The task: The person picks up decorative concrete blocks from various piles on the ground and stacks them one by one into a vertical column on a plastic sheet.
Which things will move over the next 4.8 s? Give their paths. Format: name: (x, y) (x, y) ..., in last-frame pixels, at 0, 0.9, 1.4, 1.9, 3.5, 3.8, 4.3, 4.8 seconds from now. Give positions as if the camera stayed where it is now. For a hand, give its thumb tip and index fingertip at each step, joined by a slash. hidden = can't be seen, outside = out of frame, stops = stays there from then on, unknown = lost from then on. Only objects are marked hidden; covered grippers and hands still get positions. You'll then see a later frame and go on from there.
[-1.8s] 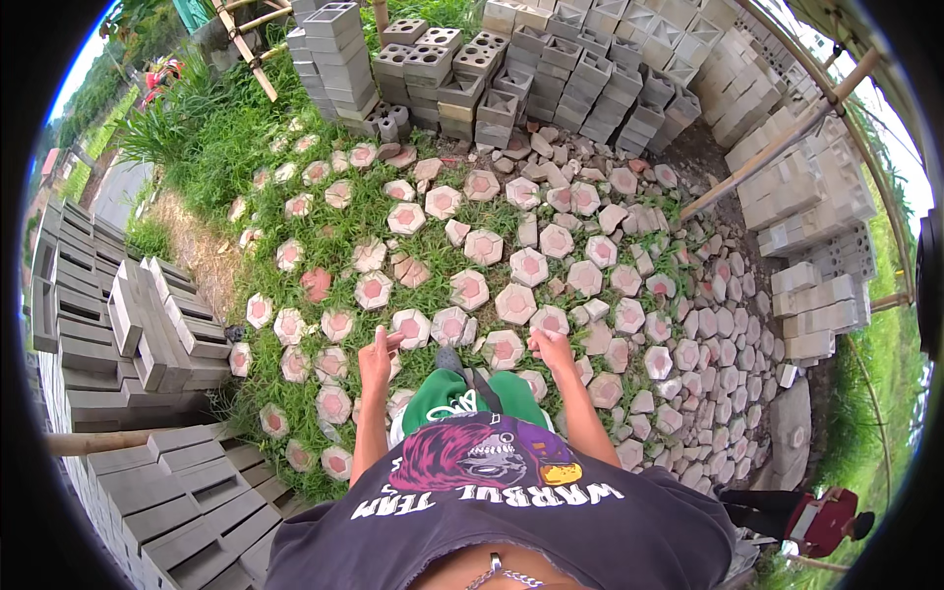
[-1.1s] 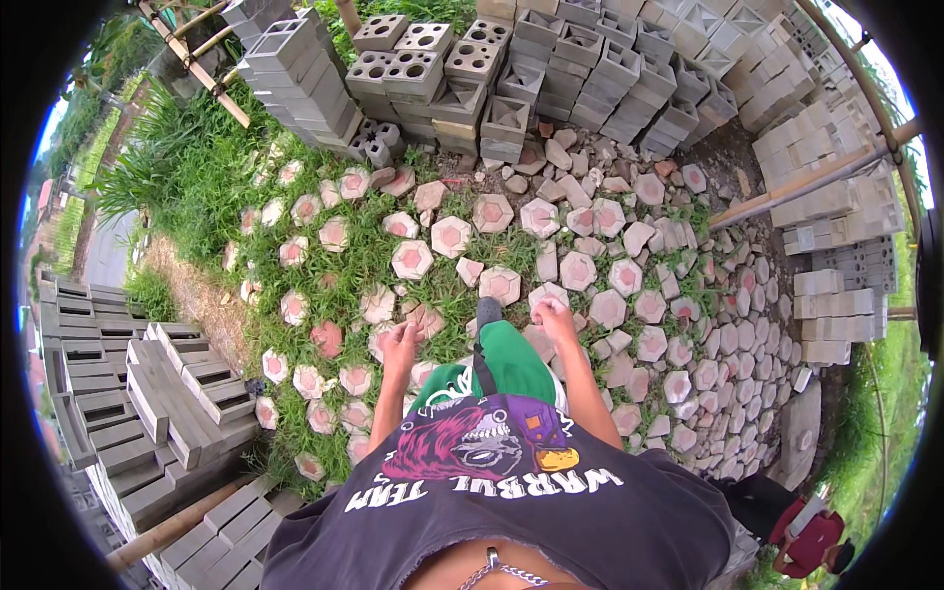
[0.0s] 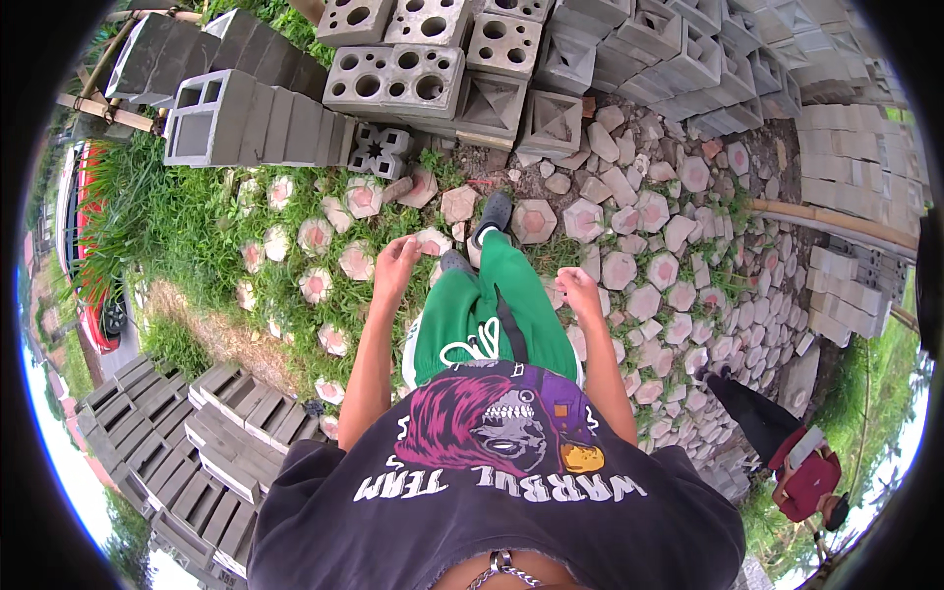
square concrete block with round holes: (425, 78) (425, 78) (426, 80) (446, 159) (492, 496) (490, 507) (501, 539) (544, 558)
left hand: (412, 240)/(414, 239) (396, 108)/(373, 102) (396, 101)/(386, 92) (408, 193)/(394, 186) (506, 510)/(491, 491) (523, 512)/(506, 497) (542, 534)/(525, 523) (576, 544)/(561, 535)
right hand: (560, 273)/(558, 274) (456, 107)/(479, 110) (446, 107)/(467, 89) (486, 189)/(494, 163) (439, 475)/(455, 470) (442, 500)/(464, 490) (464, 543)/(478, 527) (514, 567)/(526, 551)

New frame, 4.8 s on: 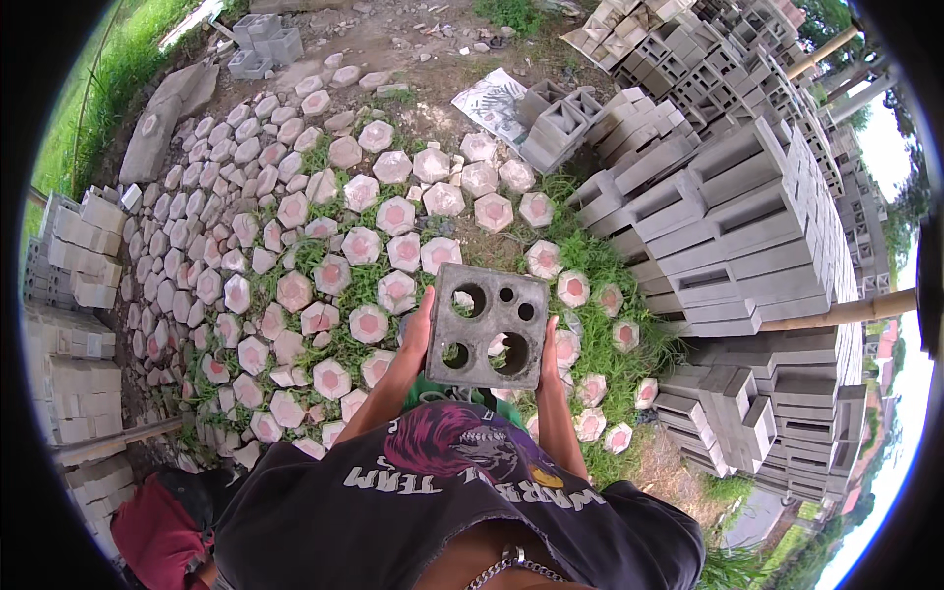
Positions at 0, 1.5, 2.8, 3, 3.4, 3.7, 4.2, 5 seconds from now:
square concrete block with round holes: (488, 326) (479, 47) (540, 3) (564, 7) (575, 31) (549, 44) (527, 66) (522, 84)
left hand: (422, 292)/(444, 303) (443, 34)/(451, 56) outside outside/(564, 7) (589, 28)/(583, 39) (566, 48)/(554, 54) (536, 66)/(528, 68) (531, 82)/(529, 82)
right hand: (555, 316)/(518, 315) (523, 44)/(502, 52) (559, 9)/(546, 20) (577, 13)/(565, 26) (574, 33)/(564, 46) (545, 42)/(533, 51) (523, 68)/(513, 72) (521, 86)/(507, 97)

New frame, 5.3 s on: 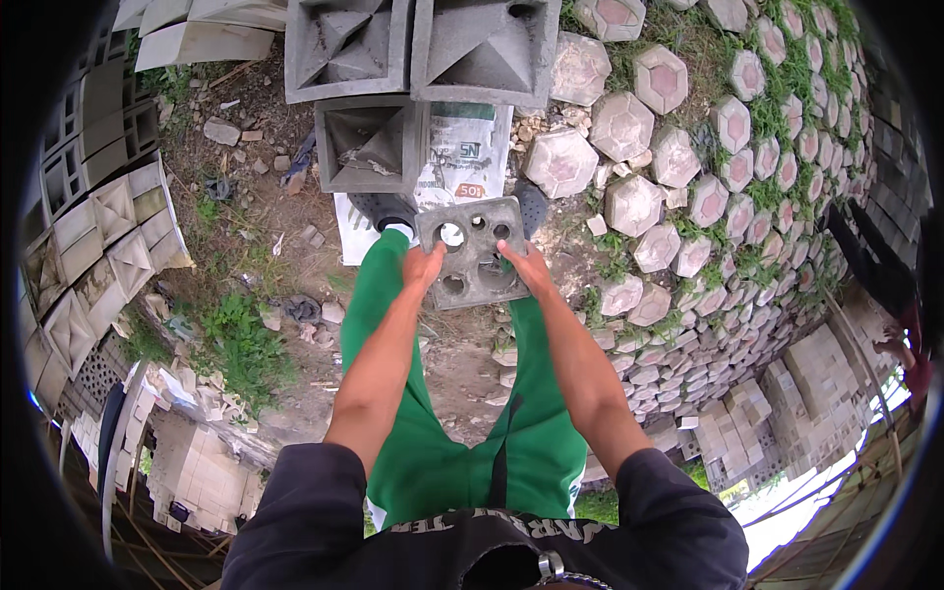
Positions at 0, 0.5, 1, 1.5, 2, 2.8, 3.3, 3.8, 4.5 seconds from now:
square concrete block with round holes: (474, 252) (494, 193) (490, 149) (482, 151) (486, 149) (478, 139) (472, 127) (473, 126) (479, 139)
left hand: (445, 244)/(429, 250) (472, 186)/(459, 194) (473, 133)/(455, 136) (466, 158)/(440, 151) (469, 156)/(459, 159) (458, 147)/(453, 150) (456, 144)/(445, 153) (455, 147)/(451, 149) (451, 314)/(449, 339)
right hand: (503, 243)/(518, 241) (519, 187)/(529, 194) (520, 141)/(536, 157) (506, 151)/(524, 146) (515, 161)/(535, 142) (506, 147)/(526, 126) (503, 138)/(519, 118) (504, 143)/(518, 120) (476, 293)/(472, 287)

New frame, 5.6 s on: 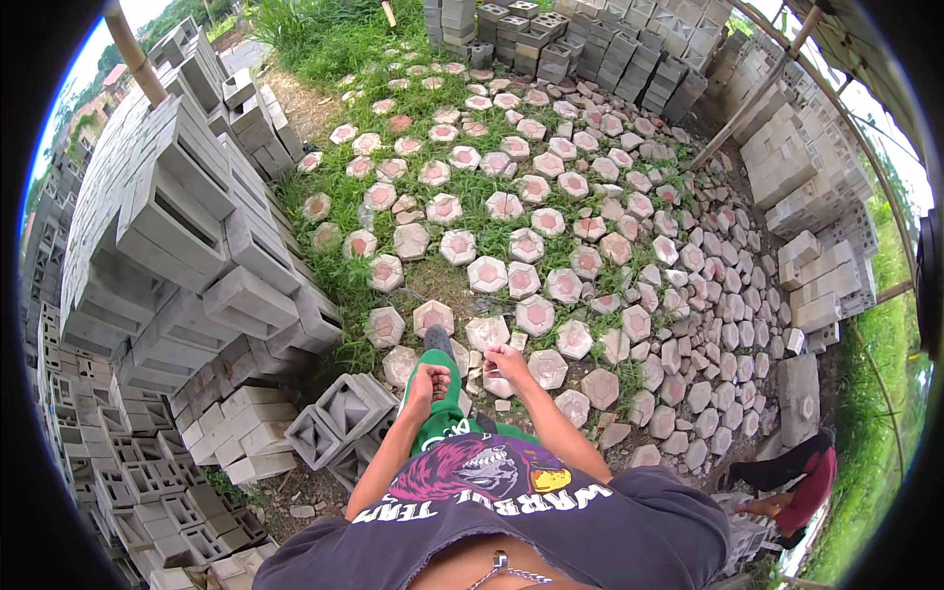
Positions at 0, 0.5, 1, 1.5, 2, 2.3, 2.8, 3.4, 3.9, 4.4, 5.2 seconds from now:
left hand: (428, 365)/(444, 372) (436, 226)/(455, 249) (466, 146)/(476, 159) (500, 109)/(498, 113) (502, 51)/(491, 53) (502, 49)/(492, 53) (502, 22)/(502, 29) (504, 12)/(501, 16) (503, 17)/(500, 22) (522, 39)/(511, 47) (518, 38)/(511, 47)
right hand: (485, 353)/(486, 354) (505, 243)/(506, 263) (530, 156)/(529, 167) (540, 117)/(538, 121) (543, 57)/(541, 66) (532, 55)/(531, 61) (540, 31)/(539, 36) (533, 23)/(531, 27) (534, 29)/(533, 34) (535, 40)/(543, 50) (534, 46)/(539, 52)

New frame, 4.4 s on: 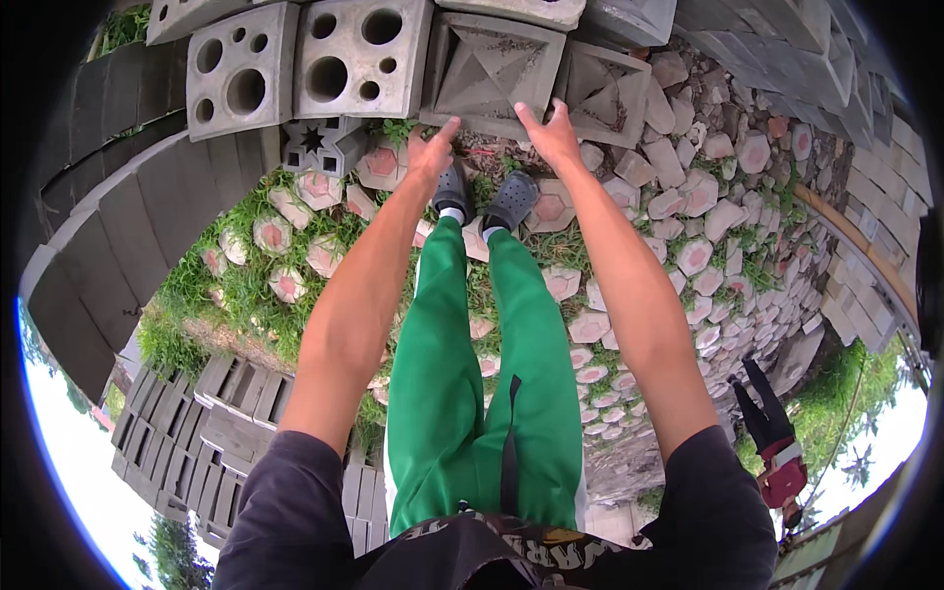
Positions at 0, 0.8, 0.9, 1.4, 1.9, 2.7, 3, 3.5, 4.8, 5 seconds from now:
square concrete block with triangular pattern: (494, 72) (497, 172) (508, 226) (509, 422) (400, 495) (432, 517) (442, 527) (495, 543) (545, 541) (553, 540)
left hand: (458, 123)/(425, 129) (459, 200)/(444, 201) (442, 247)/(438, 246) (406, 364)/(457, 334) (371, 484)/(379, 453) unknown
right hand: (516, 106)/(554, 103) (530, 187)/(550, 169) (538, 239)/(557, 216) (565, 397)/(583, 348) unknown

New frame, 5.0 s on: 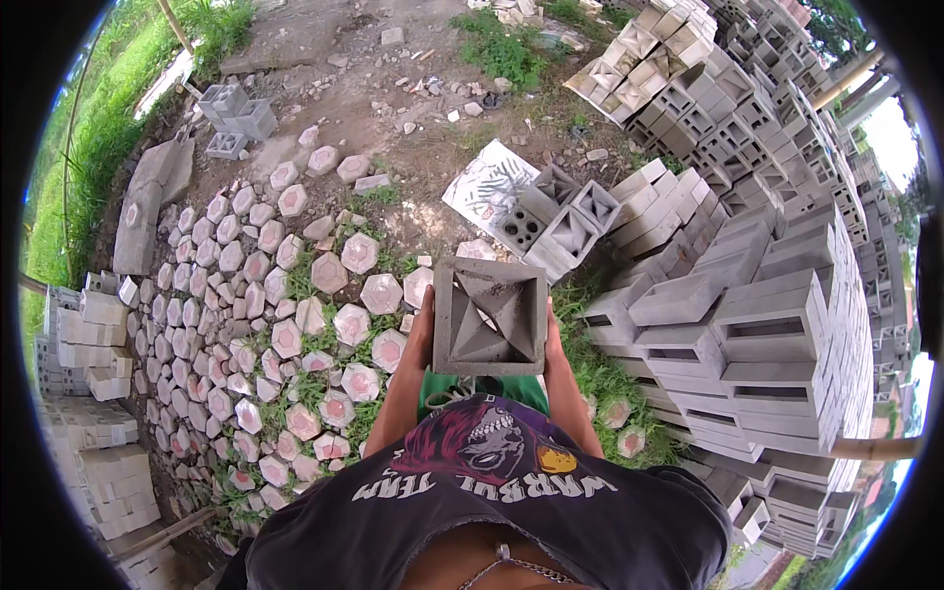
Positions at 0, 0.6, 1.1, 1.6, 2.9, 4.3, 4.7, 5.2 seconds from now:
square concrete block with triangular pattern: (490, 316) (493, 179) (517, 139) (553, 113) (509, 161) (544, 184) (550, 185) (552, 186)
right hand: (554, 296)/(528, 292) (549, 167)/(523, 177) (568, 149)/(547, 146) (581, 133)/(574, 136) (518, 188)/(510, 185) (533, 192)/(531, 198) (536, 192)/(536, 199) (548, 194)/(543, 202)

